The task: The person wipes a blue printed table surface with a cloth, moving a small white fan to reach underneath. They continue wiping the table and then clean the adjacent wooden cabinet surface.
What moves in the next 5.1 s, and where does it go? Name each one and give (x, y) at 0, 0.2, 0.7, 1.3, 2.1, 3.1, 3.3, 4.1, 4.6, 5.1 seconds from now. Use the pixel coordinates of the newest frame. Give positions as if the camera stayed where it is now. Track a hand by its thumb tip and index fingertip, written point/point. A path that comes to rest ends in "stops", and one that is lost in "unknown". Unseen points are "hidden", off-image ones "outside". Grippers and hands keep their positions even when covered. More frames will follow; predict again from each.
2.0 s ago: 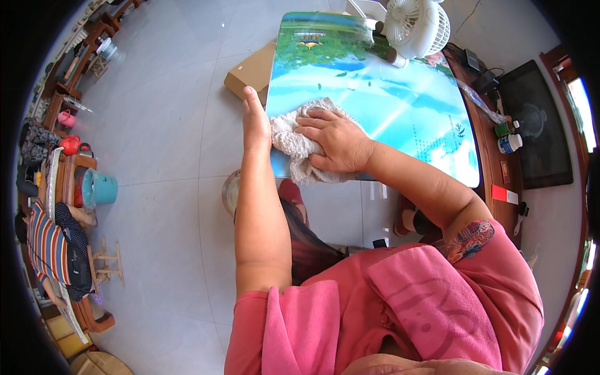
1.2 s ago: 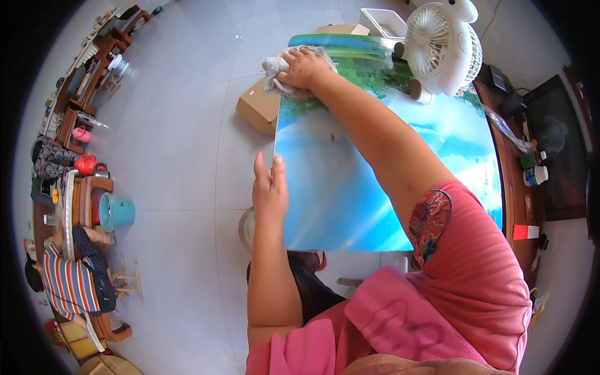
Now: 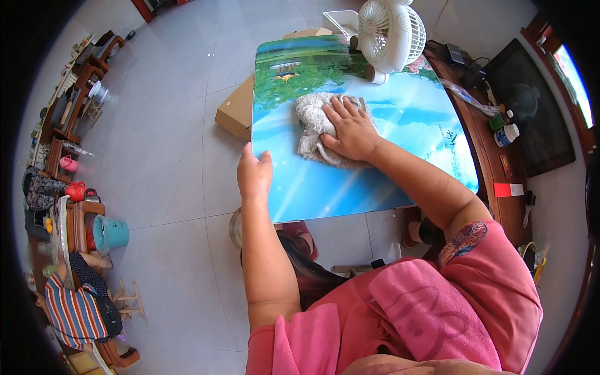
off-white cleaning cloth: (328, 129) (320, 97) (311, 46) (308, 127) (290, 107) (300, 181) (285, 145) (266, 176) (272, 196) (265, 150)
left hand: (266, 152)/(251, 145) (265, 152)/(250, 145) (266, 161)/(249, 153) (257, 143)/(243, 143) (240, 151)/(256, 154) (224, 150)/(239, 150) (226, 150)/(237, 151) (202, 157)/(248, 145) (199, 161)/(236, 156) (195, 164)/(240, 155)
right hand: (325, 137)/(328, 105) (317, 105)/(323, 79) (305, 45)/(318, 32) (310, 135)/(303, 104) (289, 114)/(284, 86) (312, 185)/(293, 162) (290, 146)/(281, 124) (272, 187)/(257, 158) (285, 207)/(262, 187) (270, 152)/(262, 131)

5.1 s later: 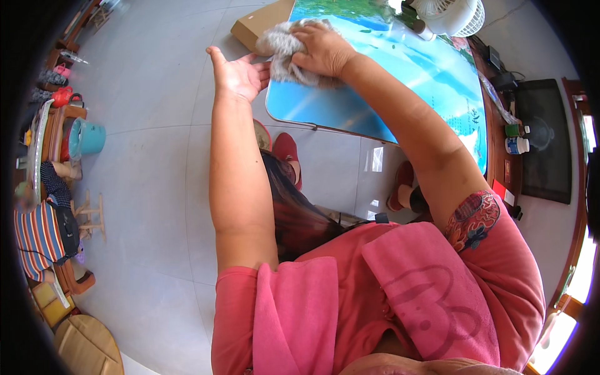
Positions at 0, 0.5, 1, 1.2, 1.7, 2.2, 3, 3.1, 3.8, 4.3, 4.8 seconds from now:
off-white cleaning cloth: (291, 53) (289, 110) (285, 105) (296, 115) (290, 113) (294, 114) (286, 73) (283, 63) (308, 8) (338, 92) (360, 31)
left hand: (210, 44)/(258, 54) (204, 47)/(251, 53) (206, 44)/(254, 50) (204, 45)/(253, 50) (211, 41)/(258, 50) (210, 40)/(254, 50) (209, 39)/(256, 51) (209, 40)/(258, 49) (277, 46)/(282, 55) (277, 40)/(281, 49) (279, 56)/(273, 57)
right hand: (296, 54)/(294, 33) (298, 132)/(278, 105) (288, 124)/(268, 102) (312, 137)/(283, 118) (296, 134)/(270, 116) (302, 132)/(276, 112) (294, 68)/(280, 48) (291, 57)/(280, 39) (300, 7)/outside (343, 113)/(334, 75) (353, 33)/(364, 15)

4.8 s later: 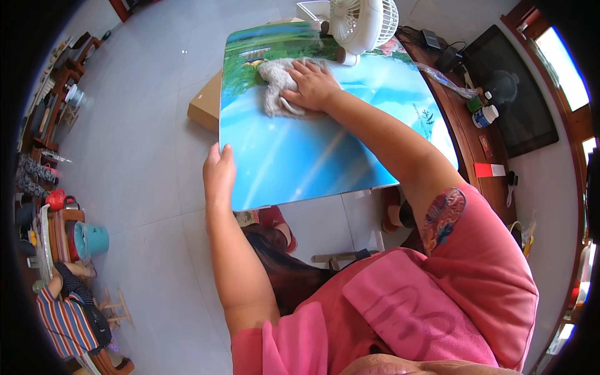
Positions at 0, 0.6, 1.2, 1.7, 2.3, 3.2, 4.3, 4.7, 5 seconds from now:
off-white cleaning cloth: (289, 87) (280, 54) (337, 160) (386, 80) (364, 102) (400, 108) (384, 135) stops
small white fan: (362, 23) (362, 23) (362, 23) (362, 23) (362, 23) (362, 23) (359, 16) (326, 13) (282, 20)
left hand: (226, 145)/(224, 145) (225, 153)/(222, 149) (227, 144)/(223, 144) (226, 145)/(224, 145) (231, 140)/(226, 141) (192, 141)/(190, 140) (342, 53)/(321, 48) (313, 52)/(293, 50) (278, 65)/(257, 66)
right hand: (283, 93)/(288, 68) (273, 57)/(282, 39) (343, 179)/(332, 142) (383, 82)/(393, 66) (360, 108)/(369, 83) (394, 111)/(403, 93) (378, 152)/(377, 116) stops

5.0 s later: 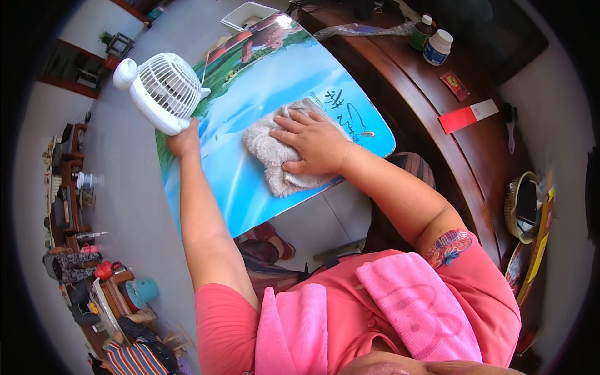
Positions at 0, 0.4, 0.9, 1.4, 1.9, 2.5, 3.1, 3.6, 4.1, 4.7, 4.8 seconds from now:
off-white cleaning cloth: (289, 147) (288, 158) (245, 100) (234, 62) (256, 114) (244, 66) (247, 40) (277, 96) (293, 94) (277, 30) (273, 32)
small white fan: (164, 92) (158, 105) (157, 134) stops
left hand: (194, 119)/(183, 126) (190, 127)/(178, 135) (209, 152)/(185, 152) (313, 205)/(289, 168) (315, 199)/(295, 168) (307, 197)/(295, 168) (303, 184)/(299, 168) (307, 194)/(295, 167) (308, 193)/(295, 167) (302, 192)/(294, 170) (301, 191)/(293, 171)
right hand: (287, 165)/(275, 131) (289, 174)/(274, 141) (240, 112)/(235, 88) (227, 67)/(230, 48) (259, 120)/(248, 96) (235, 71)/(240, 50) (243, 43)/(243, 34) (277, 102)/(271, 77) (293, 100)/(289, 74) (270, 32)/(278, 15) (267, 34)/(275, 17)

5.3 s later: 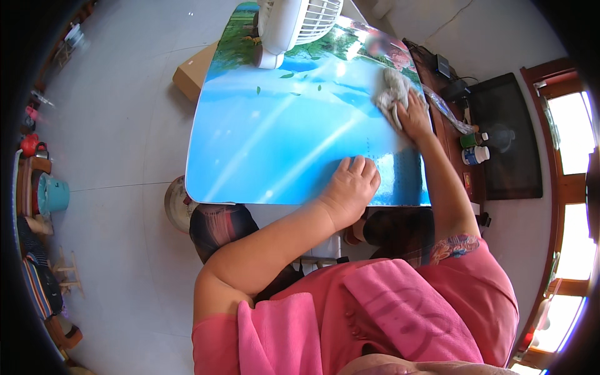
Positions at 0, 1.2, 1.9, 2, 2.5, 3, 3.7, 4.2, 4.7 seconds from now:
off-white cleaning cloth: (397, 98) (387, 63) (345, 150) (343, 145) (343, 56) (316, 86) (386, 117) (387, 73) (365, 135)
left hand: (361, 197)/(373, 172) (359, 199)/(376, 173) (365, 229)/(372, 219) (364, 227)/(372, 217) (363, 221)/(371, 212) (363, 219)/(368, 211) (358, 220)/(369, 211) (358, 222)/(370, 212) (354, 212)/(372, 202)
right hand: (395, 102)/(407, 89) (380, 62)/(391, 53) (359, 173)/(345, 139) (357, 162)/(345, 129) (339, 54)/(348, 39) (325, 99)/(317, 72) (388, 125)/(393, 100) (390, 78)/(400, 72) (357, 148)/(362, 118)

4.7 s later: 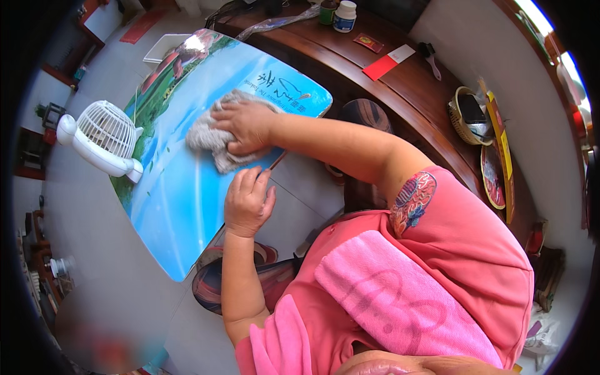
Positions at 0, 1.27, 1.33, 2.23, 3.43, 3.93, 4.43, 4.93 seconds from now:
off-white cleaning cloth: (228, 129) (222, 58) (217, 58) (238, 111) (260, 127) stops
left hand: (270, 188)/(269, 170) (273, 182)/(266, 162) (272, 183)/(265, 162) (277, 175)/(268, 168) (136, 217)/(147, 214) (132, 221)/(139, 220) (128, 221)/(135, 216) (120, 225)/(127, 222)
right hand: (232, 143)/(214, 123) (219, 64)/(223, 46) (215, 63)/(219, 44) (248, 109)/(232, 91) (291, 73)/(292, 80) (282, 72)/(288, 84) (277, 74)/(284, 84) (269, 77)/(277, 87)

